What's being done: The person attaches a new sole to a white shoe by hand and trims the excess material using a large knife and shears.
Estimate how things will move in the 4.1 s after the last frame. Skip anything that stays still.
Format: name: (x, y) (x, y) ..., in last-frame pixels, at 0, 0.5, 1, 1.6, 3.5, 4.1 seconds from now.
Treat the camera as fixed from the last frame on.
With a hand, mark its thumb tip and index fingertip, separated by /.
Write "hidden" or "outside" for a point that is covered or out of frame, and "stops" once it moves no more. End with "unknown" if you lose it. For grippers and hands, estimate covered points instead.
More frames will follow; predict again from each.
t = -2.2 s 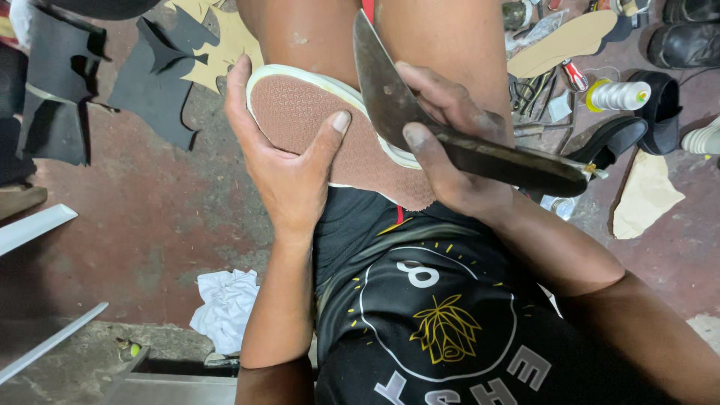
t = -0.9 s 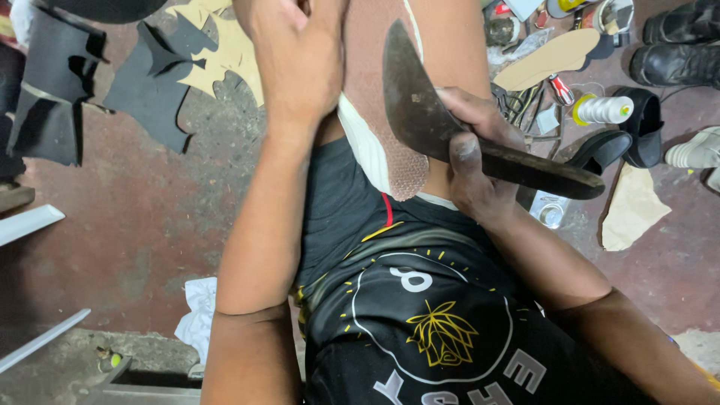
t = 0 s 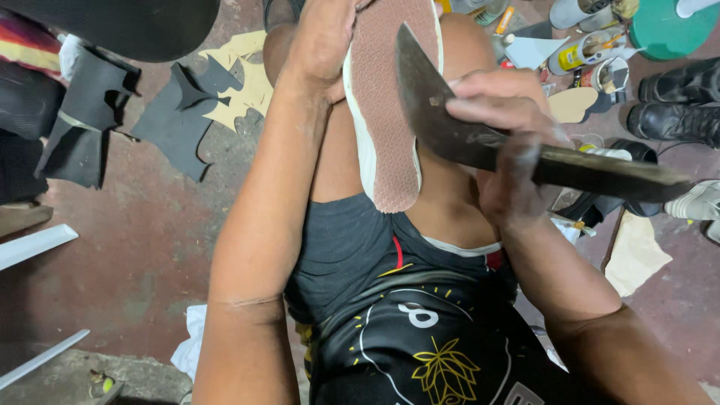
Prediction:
white shoe with pinkish-brown sole: (388, 96) (405, 96) (402, 96) (402, 96) hidden (390, 84)
large curved knife: (501, 152) (462, 124) (461, 136) (442, 134) (435, 148) (478, 133)
right hand: (523, 142)/(459, 101) (454, 111)/(434, 67) (426, 120)/(436, 70) (405, 119)/(406, 70) (403, 135)/(401, 94) (469, 115)/(436, 95)

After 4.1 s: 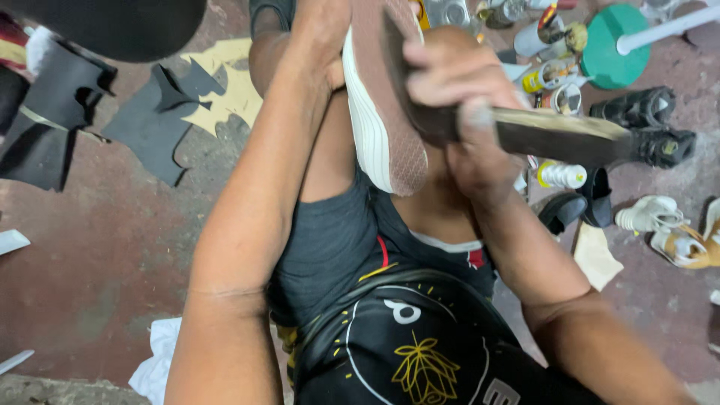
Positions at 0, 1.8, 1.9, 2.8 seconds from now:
large curved knife: (478, 124) (496, 166) (497, 168) (466, 185)
right hand: (472, 105)/(436, 86) (490, 171)/(469, 187) (491, 171)/(470, 185) (450, 190)/(459, 197)

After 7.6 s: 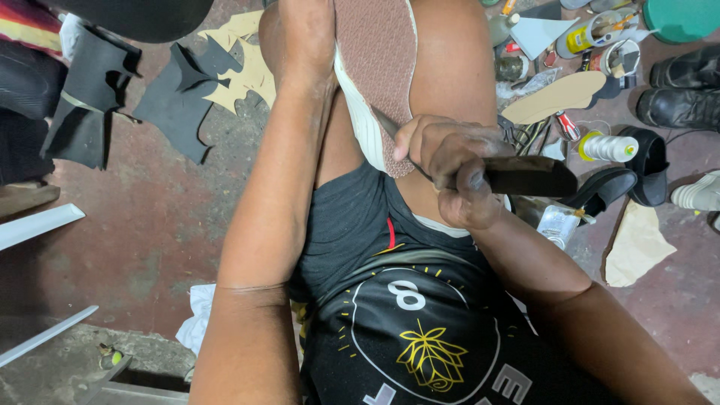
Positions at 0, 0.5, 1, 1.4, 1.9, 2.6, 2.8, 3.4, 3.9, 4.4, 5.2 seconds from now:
large curved knife: (461, 171) (460, 155) (508, 127) (525, 141) (500, 159) (504, 163) (502, 156) (463, 178) (474, 147) (426, 124) (424, 124)
right hand: (479, 174)/(447, 182) (474, 156)/(442, 171) (561, 101)/(488, 142) (566, 124)/(494, 154) (498, 173)/(470, 179) (507, 167)/(461, 170) (490, 150)/(466, 138) (435, 166)/(438, 123) (429, 138)/(428, 94) (383, 120)/(376, 75) (377, 118)/(368, 75)

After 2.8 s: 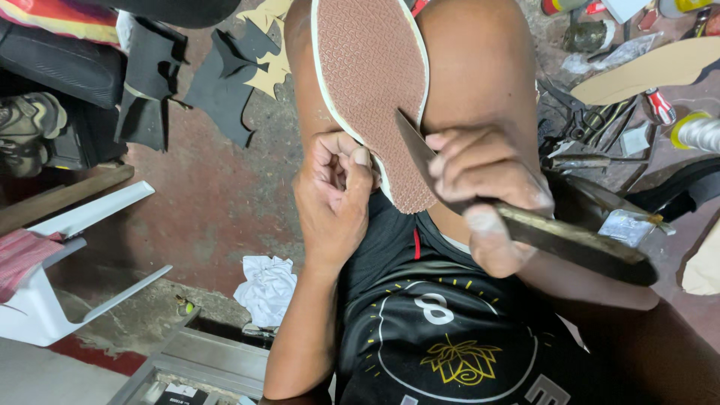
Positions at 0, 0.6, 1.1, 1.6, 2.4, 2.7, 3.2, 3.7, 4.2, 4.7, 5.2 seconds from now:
white shoe with pinkish-brown sole: (378, 93) (383, 88) (376, 95) (373, 97) (370, 98) (371, 97) (362, 102) (361, 98) (371, 64) (431, 90) (355, 89)
large curved knife: (489, 211) (459, 218) (467, 190) (411, 166) (405, 171) (405, 174) (465, 187) (475, 184) (483, 120) (488, 128) (449, 159)
left hand: (363, 149)/(362, 153) (373, 138)/(366, 148) (360, 155)/(358, 154) (364, 159)/(362, 161) (362, 161)/(361, 161) (361, 161)/(359, 161) (365, 164)/(347, 169) (364, 144)/(347, 154) (385, 140)/(372, 137) (397, 144)/(388, 146) (348, 158)/(324, 180)
right hand: (473, 207)/(453, 185) (431, 200)/(431, 157) (420, 174)/(414, 131) (367, 157)/(353, 115) (359, 157)/(339, 121) (368, 162)/(347, 124) (422, 168)/(405, 133) (431, 166)/(414, 136) (456, 141)/(444, 123) (412, 122)/(401, 85) (402, 158)/(384, 130)

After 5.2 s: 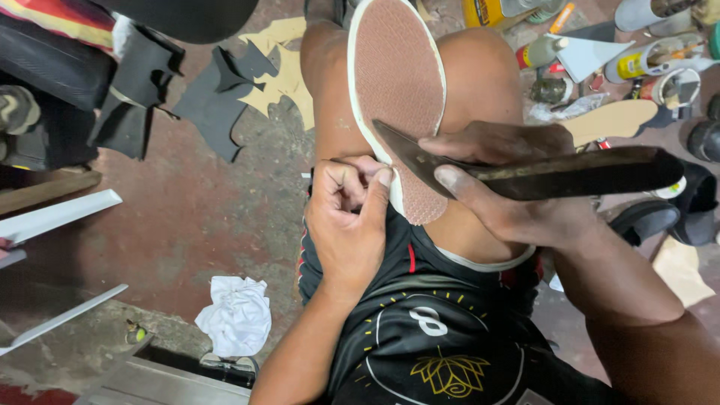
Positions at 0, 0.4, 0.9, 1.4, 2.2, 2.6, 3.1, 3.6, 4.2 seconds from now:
large curved knife: (495, 178) (465, 170) (498, 157) (456, 165) (458, 174) (447, 167) (460, 178) (551, 202) (503, 244)
left hand: (383, 173)/(360, 192) (386, 171)/(359, 192) (385, 179)/(361, 196) (389, 178)/(364, 197) (387, 186)/(360, 202) (391, 188)/(364, 207) (390, 192)/(364, 208) (378, 167)/(360, 189) (369, 153)/(353, 166)
right hand: (446, 174)/(435, 147) (423, 170)/(405, 145) (440, 152)/(426, 124) (408, 154)/(404, 120) (418, 171)/(407, 133) (408, 169)/(405, 130) (416, 175)/(409, 144) (563, 190)/(498, 166) (505, 245)/(479, 250)

